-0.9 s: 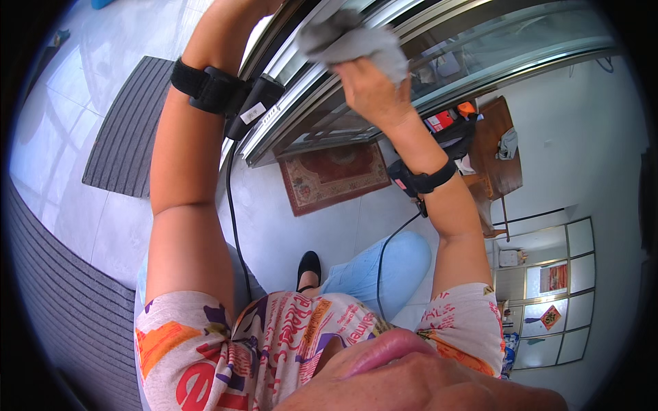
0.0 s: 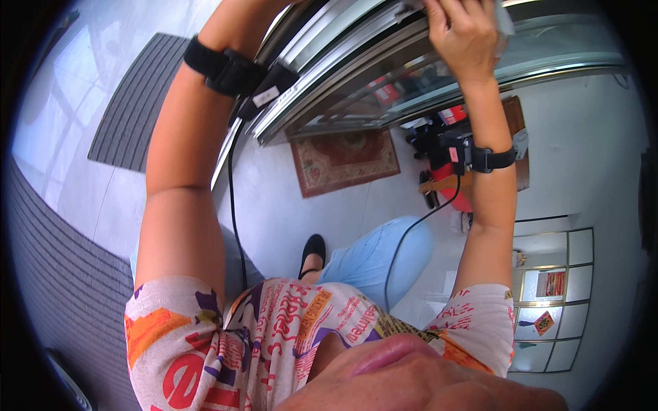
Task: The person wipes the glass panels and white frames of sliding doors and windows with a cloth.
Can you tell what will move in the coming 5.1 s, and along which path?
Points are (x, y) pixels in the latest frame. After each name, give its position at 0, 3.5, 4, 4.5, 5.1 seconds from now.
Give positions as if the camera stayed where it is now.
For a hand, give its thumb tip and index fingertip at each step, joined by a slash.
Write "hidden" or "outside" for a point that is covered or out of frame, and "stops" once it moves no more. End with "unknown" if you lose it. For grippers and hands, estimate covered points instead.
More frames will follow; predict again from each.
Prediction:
grey cleaning cloth: (500, 21) hidden (331, 108) (279, 114) (396, 7)
right hand: outside (325, 93)/(320, 80) (297, 107)/(292, 98) (290, 127)/(286, 122) (402, 50)/(391, 34)

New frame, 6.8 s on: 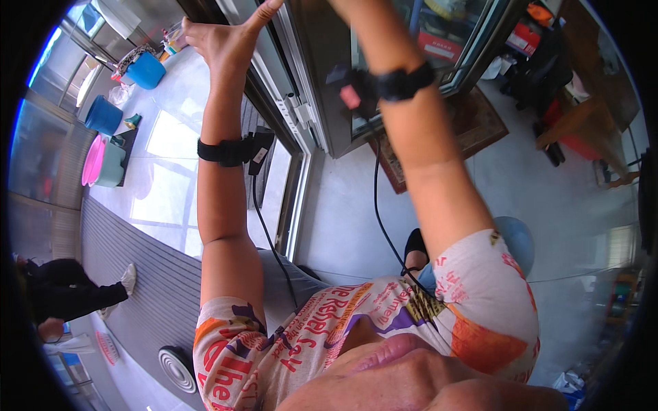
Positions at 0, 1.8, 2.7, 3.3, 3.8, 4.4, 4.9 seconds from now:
grey cleaning cloth: hidden (334, 139) (372, 132) (386, 133) (388, 113) (354, 79) (335, 79)
left hand: (265, 12)/(176, 21) outside/(180, 33) outside/(202, 35) (189, 33)/(182, 22) (217, 2)/(195, 10) outside/(197, 4) (179, 25)/(168, 13)
right hand: outside (320, 130)/(344, 120) (364, 127)/(382, 128) (375, 126)/(393, 126) (383, 110)/(391, 108) (352, 87)/(367, 71) (335, 80)/(343, 65)

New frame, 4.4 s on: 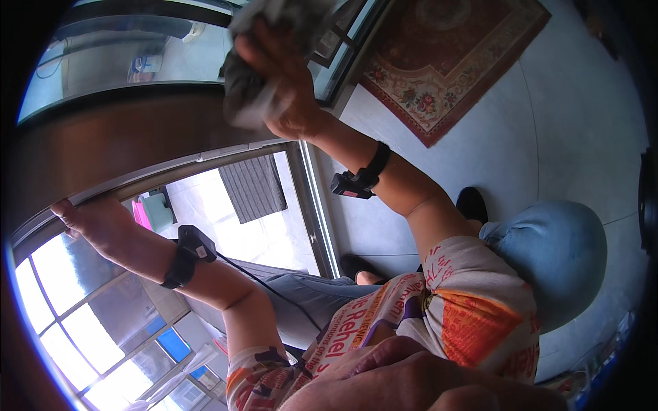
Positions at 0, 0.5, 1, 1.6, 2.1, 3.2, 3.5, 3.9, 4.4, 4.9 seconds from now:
grey cleaning cloth: (269, 51) (255, 61) (285, 8) (305, 0) hidden hidden hidden outside (401, 6) (72, 68)
left hand: (57, 181)/(63, 170) (75, 181)/(66, 172) (74, 152)/(74, 181) (96, 121)/(84, 183) (101, 115)/(80, 182) (115, 101)/(84, 188) (111, 105)/(87, 186) (111, 104)/(84, 181) (107, 116)/(83, 187) (84, 147)/(72, 191)
right hand: (278, 62)/(280, 27) (257, 62)/(251, 38) (287, 13)/outside (267, 17)/outside unknown

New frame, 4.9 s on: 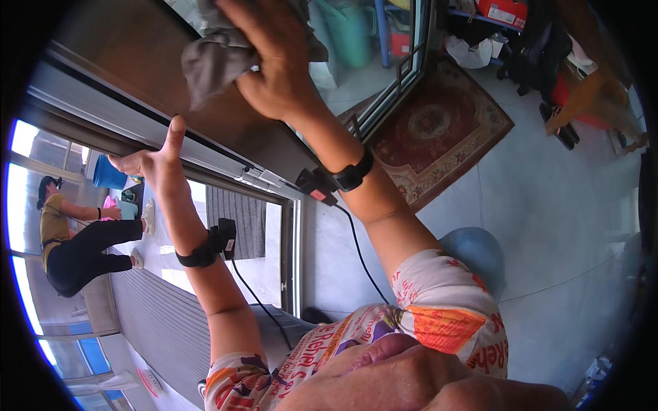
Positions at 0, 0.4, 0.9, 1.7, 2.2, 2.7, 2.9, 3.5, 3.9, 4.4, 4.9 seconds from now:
grey cleaning cloth: (228, 51) (370, 76) (396, 104) (404, 98) (430, 81) (431, 78) (429, 89) (427, 98) (428, 104) (439, 115) (456, 131)
metal-framed glass door: (334, 46) (334, 46) (334, 46) (334, 46) (334, 46) (334, 46) (334, 46) (334, 46) (334, 46) (340, 45) (360, 56)
left hand: (183, 112)/(111, 139) (178, 117)/(114, 139) (175, 104)/(121, 140) (134, 144)/(112, 146) (121, 149)/(116, 154) (157, 149)/(122, 141) (175, 138)/(113, 150) (181, 130)/(114, 150) (180, 132)/(110, 153) (171, 138)/(110, 155) (169, 132)/(124, 137)
right hand: (237, 44)/outside (339, 72)/(339, 70) (390, 93)/(384, 88) (389, 82)/(397, 78) (416, 75)/(410, 81) (428, 72)/(424, 73) (420, 79)/(414, 79) (417, 86)/(420, 94) (412, 107)/(420, 95) (434, 96)/(426, 106) (456, 114)/(462, 120)

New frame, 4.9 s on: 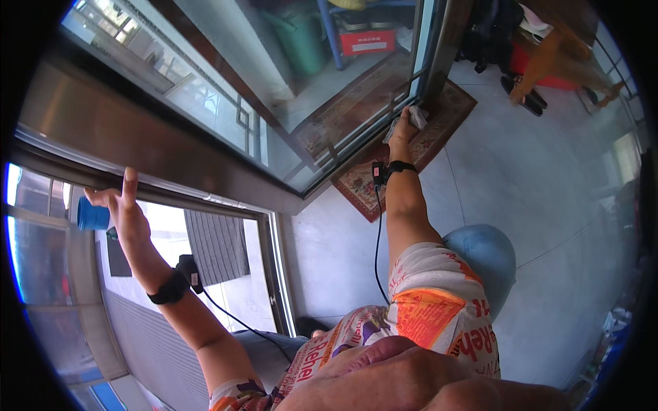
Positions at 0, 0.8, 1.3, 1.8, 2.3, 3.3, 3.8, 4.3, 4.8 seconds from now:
grey cleaning cloth: (413, 118) (330, 41) outside hidden hidden outside outside hidden hidden
metal-framed glass door: (298, 62) (311, 16) outside outside outside outside outside outside (299, 63)
left hand: (130, 166)/(93, 177) (141, 158)/(92, 175) (148, 150)/(93, 173) (145, 152)/(91, 177) (148, 163)/(91, 194) (150, 157)/(92, 183) (144, 185)/(91, 199) (165, 158)/(93, 190) (148, 170)/(102, 184)
right hand: (409, 101)/(417, 106) (310, 47)/(326, 10) unknown

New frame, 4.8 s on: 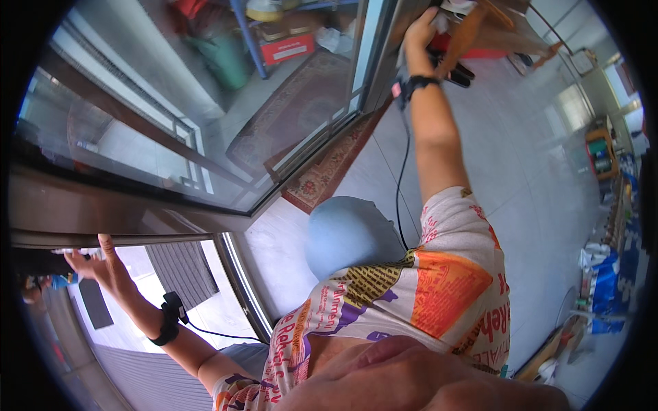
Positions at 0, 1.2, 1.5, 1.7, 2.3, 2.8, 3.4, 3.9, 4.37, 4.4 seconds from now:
grey cleaning cloth: hidden (411, 118) (381, 130) (392, 137) (381, 90) (368, 132) (364, 141) (311, 178) (327, 166) (317, 172)
metal-framed glass door: (211, 98) (221, 115) (185, 125) (193, 109) (176, 116) (171, 131) (181, 133) (192, 133) (168, 154) (166, 156)
left hand: (103, 230)/(68, 251) (266, 214)/(265, 203) (262, 214)/(260, 202) (257, 216)/(258, 200) (256, 213)/(257, 198) (255, 214)/(258, 199) (265, 210)/(265, 198) (266, 209)/(268, 197) (263, 210)/(265, 198) (261, 212)/(264, 199)
right hand: (431, 9)/(417, 14) (425, 112)/(423, 102) (388, 124)/(406, 121) (373, 127)/(392, 123) (372, 83)/(388, 69) (370, 130)/(379, 131) (368, 131)/(376, 137) (311, 170)/(321, 166) (324, 156)/(337, 157) (314, 162)/(328, 162)

